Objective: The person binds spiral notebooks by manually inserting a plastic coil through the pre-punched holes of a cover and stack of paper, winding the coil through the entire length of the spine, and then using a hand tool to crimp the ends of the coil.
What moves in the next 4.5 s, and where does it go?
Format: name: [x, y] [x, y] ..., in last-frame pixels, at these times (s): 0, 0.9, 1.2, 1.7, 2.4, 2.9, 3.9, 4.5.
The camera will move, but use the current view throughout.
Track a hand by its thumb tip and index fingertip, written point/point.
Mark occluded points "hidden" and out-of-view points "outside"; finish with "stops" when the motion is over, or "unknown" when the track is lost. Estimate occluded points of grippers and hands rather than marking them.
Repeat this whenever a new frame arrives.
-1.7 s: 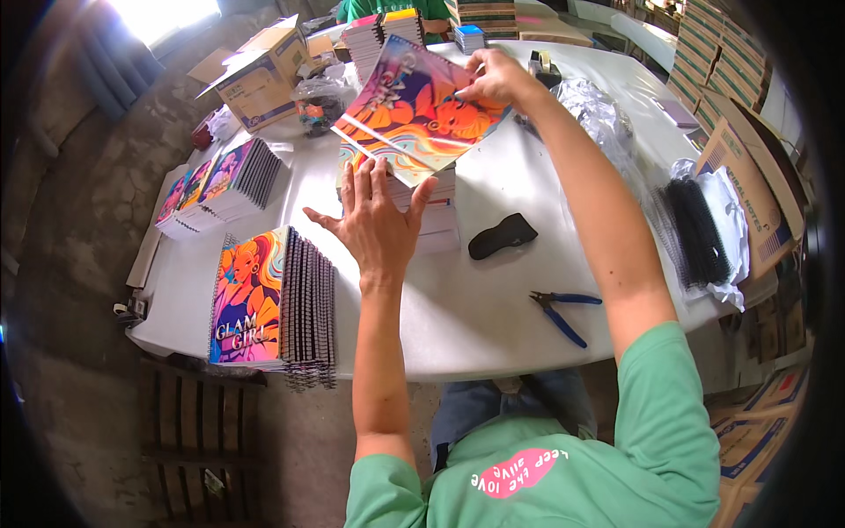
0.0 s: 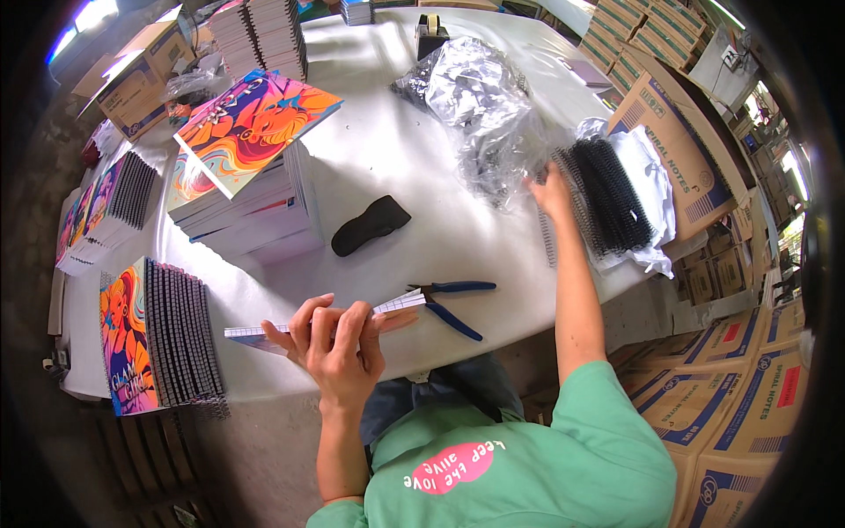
colorful Glam Girl notebook: [327, 327] [333, 327] [333, 328] [335, 331] [336, 331] [329, 347] [338, 342] [329, 322]
black spiral coil: [547, 227] [473, 280] [463, 297] [459, 299] [473, 302] [478, 307] [463, 321] [454, 299]
left hand: [370, 309]/[366, 308] [404, 317]/[381, 308] [404, 316]/[380, 310] [413, 321]/[385, 325] [414, 323]/[388, 324] [399, 359]/[406, 366] [407, 348]/[387, 348] [389, 309]/[359, 298]
right hand: [530, 178]/[537, 167] [453, 289]/[428, 267] [450, 309]/[425, 290] [454, 318]/[426, 301] [451, 306]/[429, 298] [462, 341]/[443, 341] [453, 350]/[428, 344] [430, 311]/[425, 282]

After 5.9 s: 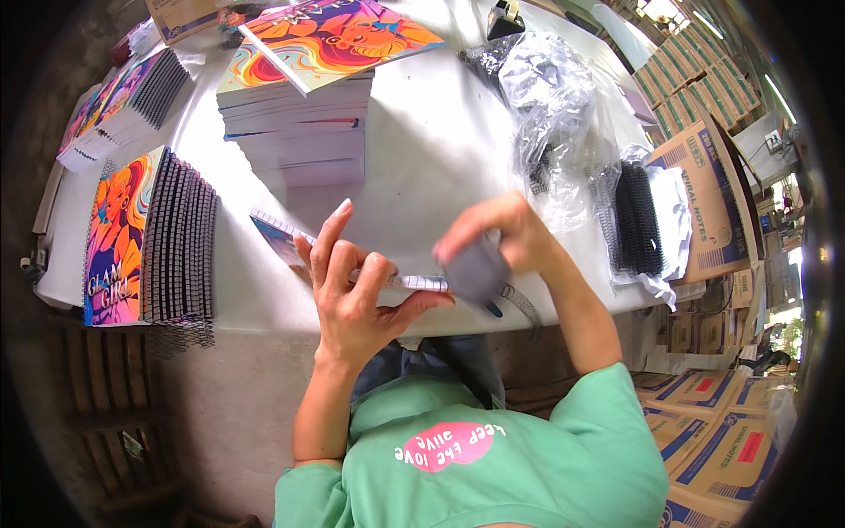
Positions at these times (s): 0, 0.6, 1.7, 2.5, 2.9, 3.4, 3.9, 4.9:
colorful Glam Girl notebook: [357, 268] [355, 263] [351, 255] [349, 262] [346, 266] [335, 262] [331, 260] [367, 263]
black spiral coil: [512, 298] [483, 288] [479, 252] [505, 275] [499, 279] [490, 289] [481, 285] [446, 259]
black rubber pad: [475, 268] [515, 268] [435, 213] [435, 213] [450, 206] [432, 243] [436, 227] [356, 209]
left hand: [443, 292]/[385, 280] [439, 285]/[385, 271] [429, 246]/[401, 246] [423, 272]/[386, 257] [419, 277]/[361, 258] [422, 281]/[356, 265] [422, 279]/[358, 255] [371, 269]/[307, 245]
right hand: [464, 254]/[450, 245] [476, 267]/[469, 264] [442, 253]/[443, 239] [475, 230]/[447, 213] [476, 211]/[450, 184] [438, 244]/[419, 236] [429, 229]/[410, 221] [371, 218]/[349, 208]

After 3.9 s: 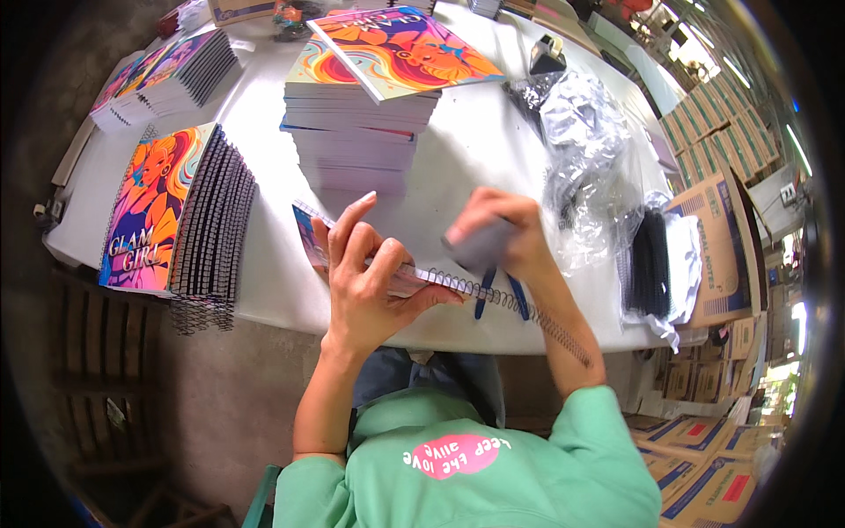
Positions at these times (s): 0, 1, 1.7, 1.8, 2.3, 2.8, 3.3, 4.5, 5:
colorful Glam Girl notebook: [375, 261] [413, 269] [412, 274] [411, 273] [414, 270] [417, 271] [389, 231] [361, 227] [284, 254]
black spiral coil: [512, 302] [489, 275] [475, 282] [476, 284] [447, 268] [432, 267] [396, 219] [369, 208] [249, 193]
black rubber pad: [481, 244] [411, 217] [417, 189] [392, 236] [374, 190] [410, 210] [461, 193] stops
blue-handled pliers: [500, 285] [500, 285] [500, 285] [500, 285] [500, 285] [500, 285] [486, 279] [446, 299] hidden
left hand: [458, 291]/[402, 261] [410, 276]/[353, 244] [397, 266]/[340, 226] [397, 263]/[339, 225] [394, 267]/[315, 207] [371, 247]/[334, 220] [349, 279]/[328, 255] [307, 269]/[276, 247] [131, 363]/[104, 349]
right hand: [470, 246]/[456, 235] [414, 228]/[395, 216] [413, 208]/[396, 193] [395, 229]/[376, 223] [387, 204]/[369, 191] [428, 205]/[419, 195] [474, 305]/[504, 265] [439, 316]/[443, 273] [391, 193]/[416, 122]

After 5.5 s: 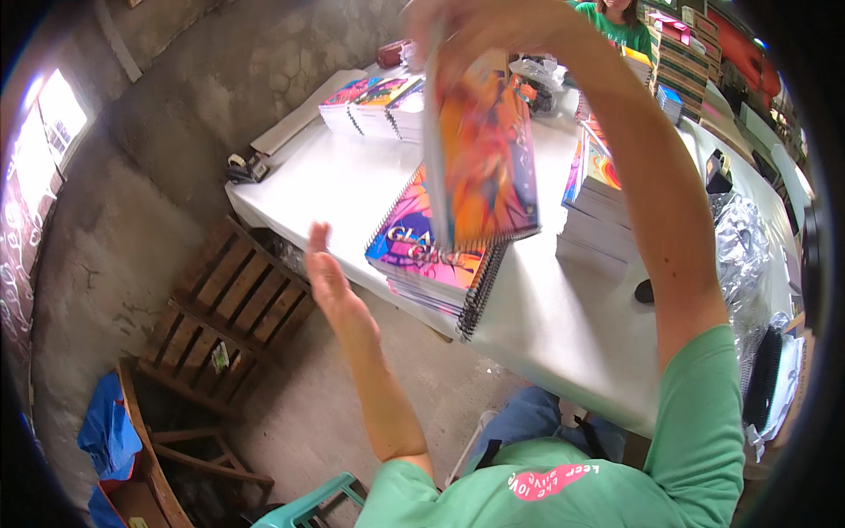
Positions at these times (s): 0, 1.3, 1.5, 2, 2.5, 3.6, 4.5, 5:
colorful Glam Girl notebook: [482, 152] [443, 213] stops
colorful Glam Girl notebook: [601, 143] [634, 167] [669, 162] [599, 336] [621, 335] [608, 343] stops
black spiral coil: hidden hidden hidden hidden hidden [705, 375] [700, 377] [695, 389]
left hand: [318, 256]/[316, 225] [678, 322]/[678, 289] [657, 300]/[661, 246] [571, 338]/[560, 298] [649, 350]/[657, 343] [662, 371]/[671, 353] [668, 373]/[666, 363] [658, 367]/[667, 335]
right hand: [444, 91]/[403, 79] [680, 194]/[672, 197] [723, 204]/[724, 194] [633, 363]/[647, 343] [730, 379]/[740, 362] [691, 374]/[696, 357] [687, 375]/[685, 364] [672, 390]/[683, 368]

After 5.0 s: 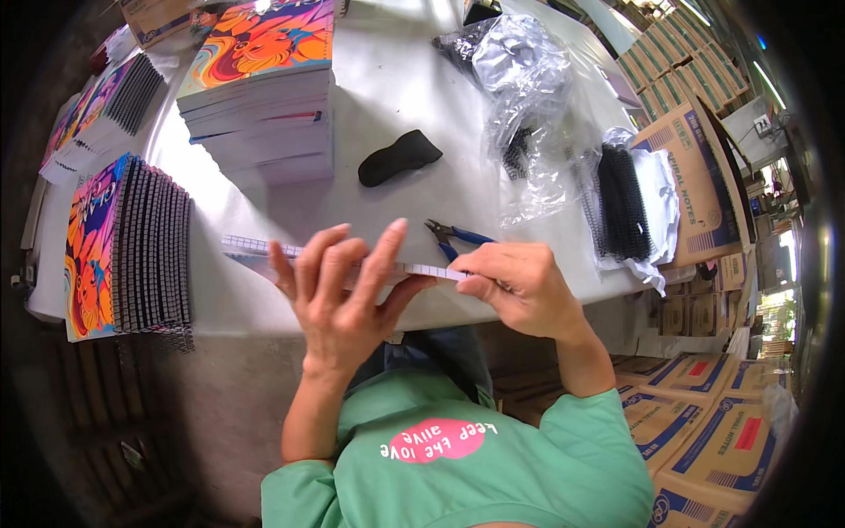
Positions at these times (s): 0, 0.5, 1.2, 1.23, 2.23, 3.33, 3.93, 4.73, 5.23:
black spiral coil: [494, 280] [499, 281] [491, 301] [502, 300] [478, 273] [478, 242] [475, 250] [485, 249] [499, 301]
black rubber pad: [399, 157] [399, 157] [476, 260] [487, 249] [448, 223] [381, 161] stops
left hand: [415, 271]/[397, 232] [430, 282]/[373, 280] [443, 291]/[373, 288] [444, 290]/[373, 287] [430, 285]/[383, 266] [416, 259]/[388, 243] [416, 259]/[388, 251] [413, 256]/[391, 251] [415, 290]/[369, 265]
right hand: [454, 294]/[456, 261] [473, 265]/[449, 267] [467, 252]/[453, 250] [475, 256]/[464, 254] [455, 219]/[442, 208] [459, 252]/[449, 221] [450, 257]/[441, 235] [430, 271]/[439, 249] [449, 182]/[399, 155]

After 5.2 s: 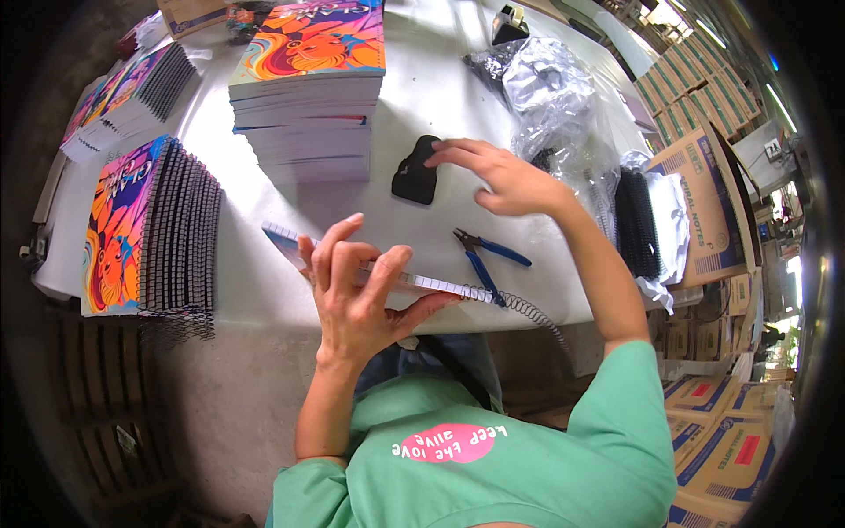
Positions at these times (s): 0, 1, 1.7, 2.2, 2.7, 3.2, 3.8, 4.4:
colorful Glam Girl notebook: [370, 271] [359, 263] [377, 269] [385, 270] [406, 269] [394, 271] [403, 265] [350, 208]
black spiral coil: [522, 306] [506, 289] [468, 277] [487, 288] [469, 267] [447, 272] [420, 260] [361, 201]
black rubber pad: [417, 170] [467, 234] [491, 262] [396, 255] [373, 197] [402, 219] [335, 214] [422, 152]
left hand: [443, 293]/[402, 266] [443, 288]/[386, 269] [404, 276]/[336, 243] [406, 277]/[334, 243] [390, 266]/[324, 233] [382, 264]/[300, 215] [383, 267]/[300, 225] [342, 261]/[309, 238]
right hand: [477, 194]/[432, 166] [471, 259]/[458, 253] [448, 237]/[424, 224] [420, 246]/[398, 233] [412, 225]/[376, 210] [387, 223]/[352, 202] [384, 213]/[355, 199] [476, 286]/[484, 252]

